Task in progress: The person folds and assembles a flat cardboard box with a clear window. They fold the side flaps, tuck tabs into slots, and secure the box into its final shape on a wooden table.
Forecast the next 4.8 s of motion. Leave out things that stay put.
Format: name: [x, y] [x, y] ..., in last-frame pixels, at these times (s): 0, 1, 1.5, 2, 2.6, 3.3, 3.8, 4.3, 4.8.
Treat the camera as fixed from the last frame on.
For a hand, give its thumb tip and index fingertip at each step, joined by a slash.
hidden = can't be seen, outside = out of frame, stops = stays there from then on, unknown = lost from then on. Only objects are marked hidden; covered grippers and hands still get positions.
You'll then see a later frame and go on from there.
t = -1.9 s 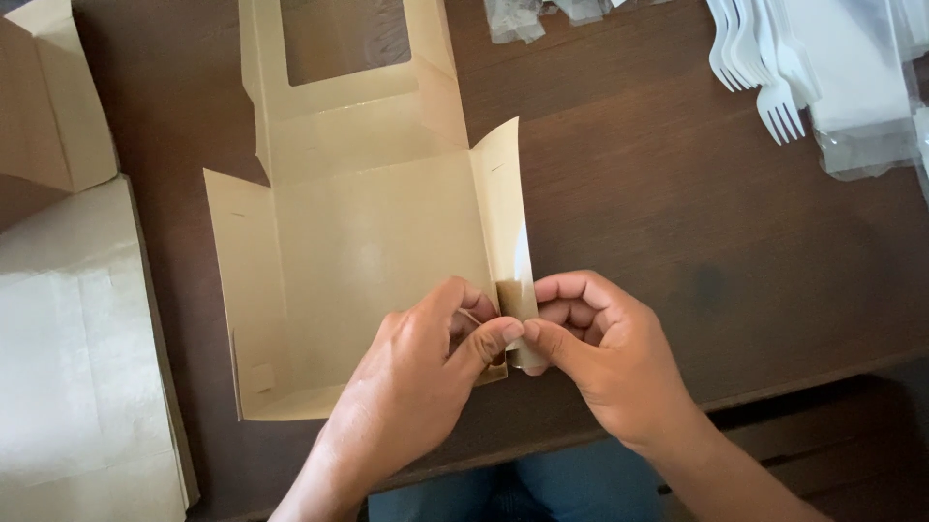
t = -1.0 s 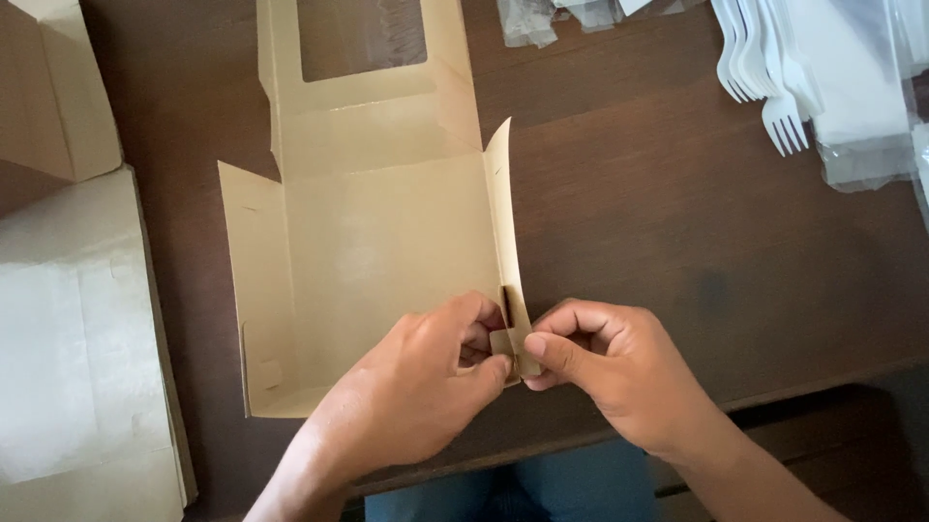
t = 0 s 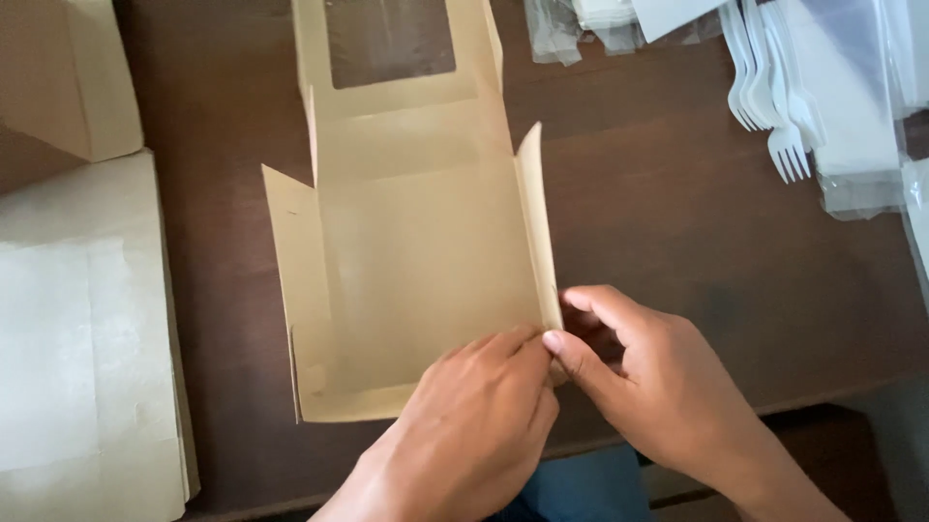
brown cardboard box with clear window: [418, 232] [437, 237] [436, 238] [435, 245] [432, 244] [424, 269] [446, 269] [460, 267] [460, 264]
left hand: [540, 381]/[533, 395] [304, 151]/[270, 166] [302, 229]/[289, 251] [306, 267]/[282, 250] [321, 265]/[280, 244] [312, 226]/[340, 187] [304, 216]/[344, 188] [312, 211]/[338, 193] [325, 234]/[330, 220]
right hand: [555, 338]/[562, 310] [602, 309]/[600, 260] [611, 307]/[603, 236] [605, 299]/[595, 265] [585, 294]/[595, 228] [482, 272]/[447, 226] [290, 293]/[308, 238] [338, 236]/[336, 190] [348, 234]/[358, 186]

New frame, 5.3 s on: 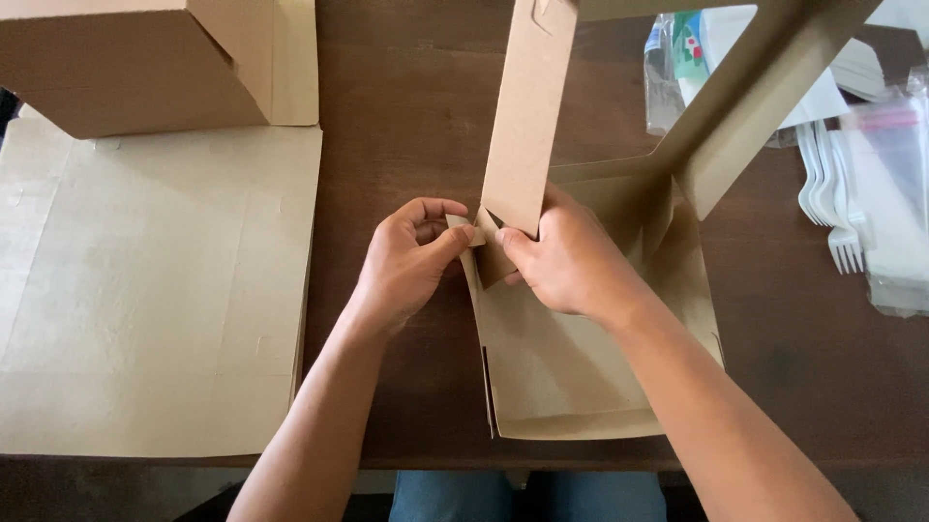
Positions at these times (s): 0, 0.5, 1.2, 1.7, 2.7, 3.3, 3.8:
brown cardboard box with clear window: [581, 276] [582, 280] [581, 282] [587, 282] [585, 289] [578, 292] [585, 294]
left hand: [469, 232]/[461, 215] [479, 237]/[461, 215] [484, 234]/[458, 215] [481, 238]/[465, 220] [481, 251]/[465, 253] [473, 245]/[453, 253] [465, 257]/[460, 219]
right hand: [505, 231]/[509, 194] [506, 230]/[510, 193] [504, 234]/[498, 209] [488, 237]/[482, 239] [479, 244]/[469, 235] [480, 249]/[472, 236] [491, 258]/[471, 246]

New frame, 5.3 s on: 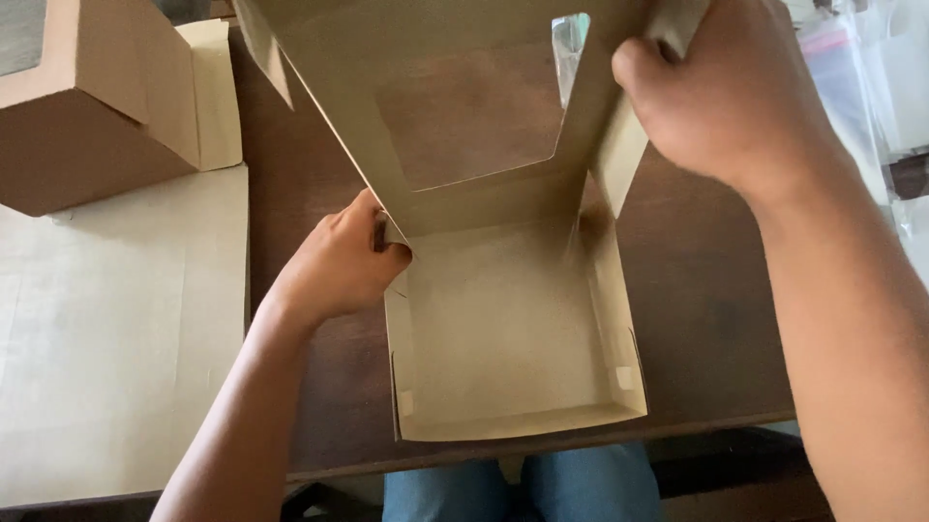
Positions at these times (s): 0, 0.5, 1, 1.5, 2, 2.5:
left hand: [397, 251]/[397, 233] [392, 243]/[366, 213] [551, 181]/[535, 212] [551, 203]/[545, 216] [564, 194]/[549, 209] [558, 199]/[558, 203]
right hand: [653, 58]/[713, 63] [611, 7]/[644, 25] [585, 1]/outside outside/[615, 17] [640, 160]/[625, 151] [598, 210]/[589, 221]

